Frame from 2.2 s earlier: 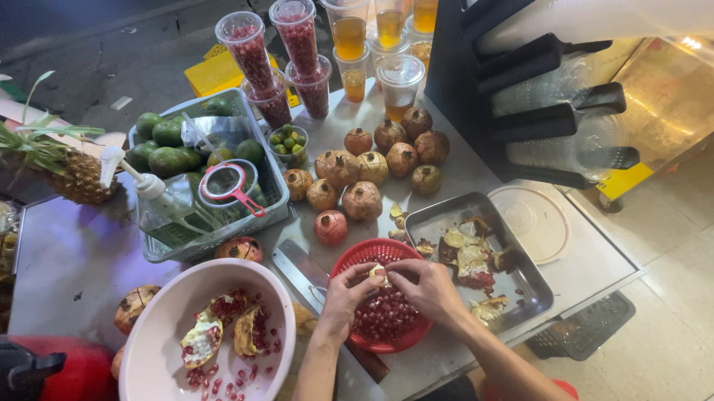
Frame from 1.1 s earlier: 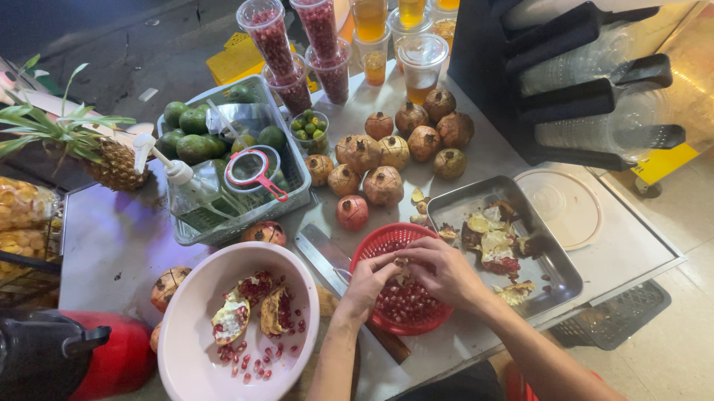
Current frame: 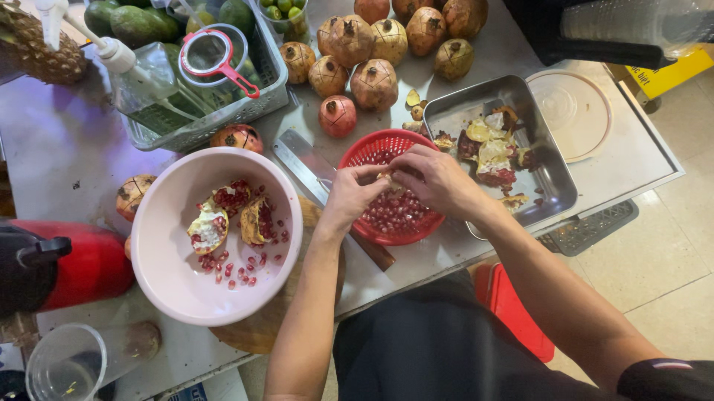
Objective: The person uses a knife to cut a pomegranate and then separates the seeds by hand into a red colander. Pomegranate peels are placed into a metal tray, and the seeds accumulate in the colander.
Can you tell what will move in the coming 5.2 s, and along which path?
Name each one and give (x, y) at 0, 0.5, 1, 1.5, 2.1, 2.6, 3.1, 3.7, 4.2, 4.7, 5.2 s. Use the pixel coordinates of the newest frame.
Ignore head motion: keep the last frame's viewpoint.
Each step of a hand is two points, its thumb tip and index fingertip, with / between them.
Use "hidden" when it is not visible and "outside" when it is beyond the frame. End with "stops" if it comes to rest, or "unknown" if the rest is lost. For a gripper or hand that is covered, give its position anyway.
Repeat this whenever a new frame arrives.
left hand: (388, 180)/(391, 166) (388, 182)/(392, 162) (390, 181)/(394, 157) (369, 158)/(383, 156) (376, 158)/(385, 154) (373, 161)/(384, 162) (396, 178)/(400, 169) (387, 173)/(396, 167) (387, 179)/(390, 170) (381, 187)/(385, 173) (378, 184)/(380, 167)
right hand: (395, 179)/(393, 166) (399, 178)/(394, 165) (398, 170)/(395, 165) (394, 184)/(386, 148) (403, 165)/(395, 151) (418, 152)/(406, 146) (408, 165)/(405, 165) (408, 158)/(406, 152) (395, 170)/(395, 154) (407, 156)/(401, 149) (405, 157)/(405, 144)

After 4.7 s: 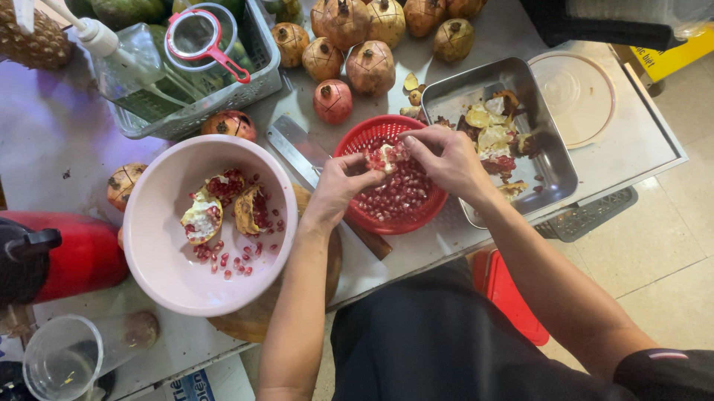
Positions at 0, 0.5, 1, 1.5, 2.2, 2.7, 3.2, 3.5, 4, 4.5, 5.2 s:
broken pomegranate segment with white pith: (386, 157) (381, 152) (385, 152) (385, 147) (386, 161) (388, 163) (389, 163) (387, 165) (391, 169) (398, 172) (540, 129)
left hand: (380, 175)/(385, 161) (377, 172)/(380, 154) (383, 173)/(385, 155) (376, 165)/(378, 147) (383, 174)/(385, 156) (388, 175)/(390, 157) (385, 173)/(386, 158) (390, 176)/(392, 163) (378, 174)/(380, 156) (388, 173)/(395, 157) (362, 139)/(375, 130)
right hand: (408, 142)/(402, 135) (405, 144)/(405, 130) (394, 151)/(392, 163) (404, 156)/(394, 156) (394, 157)/(387, 143) (401, 144)/(395, 150) (400, 146)/(394, 145) (392, 160)/(391, 154) (404, 147)/(405, 144) (401, 158)/(398, 153) (547, 111)/(549, 97)

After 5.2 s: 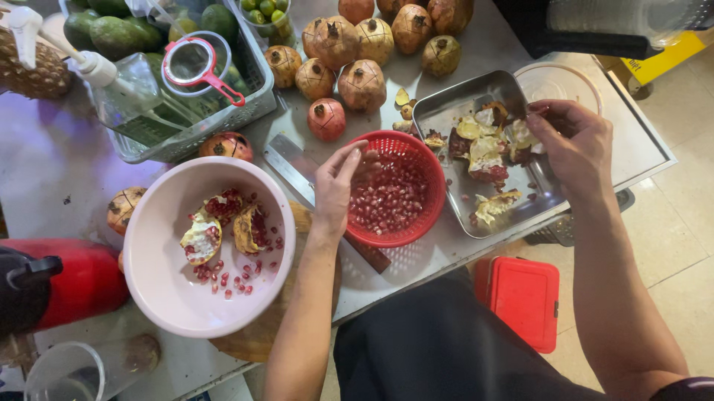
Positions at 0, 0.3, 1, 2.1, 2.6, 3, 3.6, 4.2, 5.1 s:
broken pomegranate segment with white pith: (524, 136) (471, 147) hidden hidden hidden hidden hidden hidden hidden
large yellow-brown pomegranate: (336, 41) (336, 41) (336, 41) (344, 169) (348, 164) (367, 133) (375, 124) (382, 120) (430, 131)
left hand: (355, 152)/(367, 143) (367, 163)/(364, 149) (297, 173)/(294, 150) (317, 150)/(330, 145) (322, 145)/(333, 141) (339, 107)/(353, 97) (357, 100)/(363, 94) (384, 98)/(379, 93) (422, 104)/(442, 102)
right hand: (529, 119)/(531, 106) (487, 138)/(492, 120) (329, 69)/(331, 4) (339, 149)/(360, 159) (342, 151)/(364, 160) (374, 99)/(379, 118) (393, 89)/(385, 106) (402, 117)/(395, 106) (502, 125)/(481, 116)

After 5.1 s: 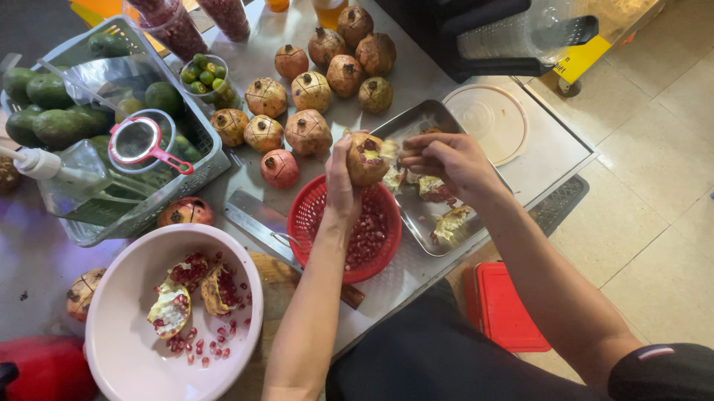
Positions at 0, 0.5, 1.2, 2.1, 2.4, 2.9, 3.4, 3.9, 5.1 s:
large yellow-brown pomegranate: (366, 159) (373, 164) (218, 210) (247, 180) (337, 133) (362, 131) (365, 131) (342, 111) (343, 129)
cleaver knife with wooden handle: (276, 236) (276, 236) (283, 255) (318, 120) (409, 103) (388, 126) (384, 128) (396, 161) (383, 136)
left hand: (345, 139)/(365, 134) (349, 140)/(367, 137) (249, 228)/(193, 186) (262, 205)/(218, 158) (350, 160)/(323, 108) (376, 159)/(350, 102) (380, 156)/(355, 99) (339, 124)/(328, 94) (368, 160)/(327, 99)
right hand: (421, 145)/(403, 140) (424, 154)/(419, 140) (332, 305)/(303, 283) (359, 230)/(364, 163) (422, 180)/(421, 147) (415, 178)/(411, 154) (416, 179)/(410, 153) (429, 206)/(425, 178) (415, 190)/(410, 163)

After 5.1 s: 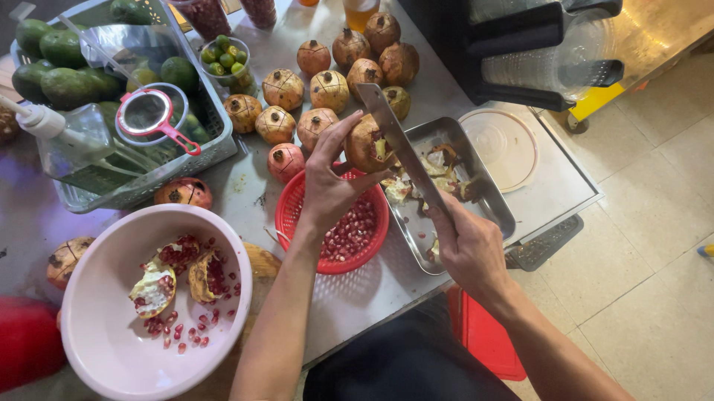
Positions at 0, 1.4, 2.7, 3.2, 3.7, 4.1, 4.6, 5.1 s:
large yellow-brown pomegranate: (370, 144) (366, 149) (362, 149) (330, 130) (352, 149) (356, 151) (357, 154) (364, 157)
cleaver knife with wooden handle: (406, 156) (412, 157) (392, 165) (397, 191) (401, 170) (389, 167) (390, 168) (383, 152)
left hand: (390, 177)/(360, 113) (376, 176)/(351, 119) (372, 180)/(349, 124) (307, 131)/(322, 114) (360, 175)/(339, 121) (372, 180)/(343, 121) (373, 180)/(347, 123) (380, 183)/(353, 127)
right hand: (433, 213)/(430, 186) (436, 213)/(435, 185) (423, 218)/(420, 189) (441, 241)/(435, 213) (430, 223)/(425, 199) (422, 223)/(418, 193) (421, 221)/(417, 193) (418, 210)/(414, 181)

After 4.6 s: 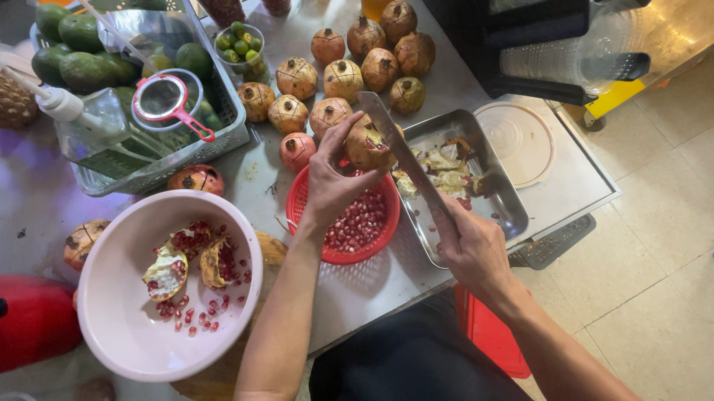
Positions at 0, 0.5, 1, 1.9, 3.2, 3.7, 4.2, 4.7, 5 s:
large yellow-brown pomegranate: (371, 144) (378, 148) (348, 122) (371, 145) (349, 120) (409, 174) (399, 158) (397, 156) (381, 146)
cleaver knife with wooden handle: (405, 159) (398, 143) (428, 189) (411, 168) (422, 197) (464, 137) (442, 144) (434, 150) (434, 144)
left hand: (387, 171)/(362, 112) (394, 175)/(368, 116) (339, 140)/(332, 108) (393, 176)/(359, 114) (339, 129)/(349, 116) (403, 208)/(395, 146) (400, 195)/(379, 139) (408, 192)/(382, 127) (387, 179)/(367, 118)
right hand: (434, 214)/(431, 185) (432, 203)/(429, 174) (462, 236)/(457, 207) (441, 222)/(437, 194) (459, 240)/(453, 214) (459, 163)/(444, 166) (433, 164)/(428, 167) (428, 176)/(419, 181) (438, 194)/(431, 191)

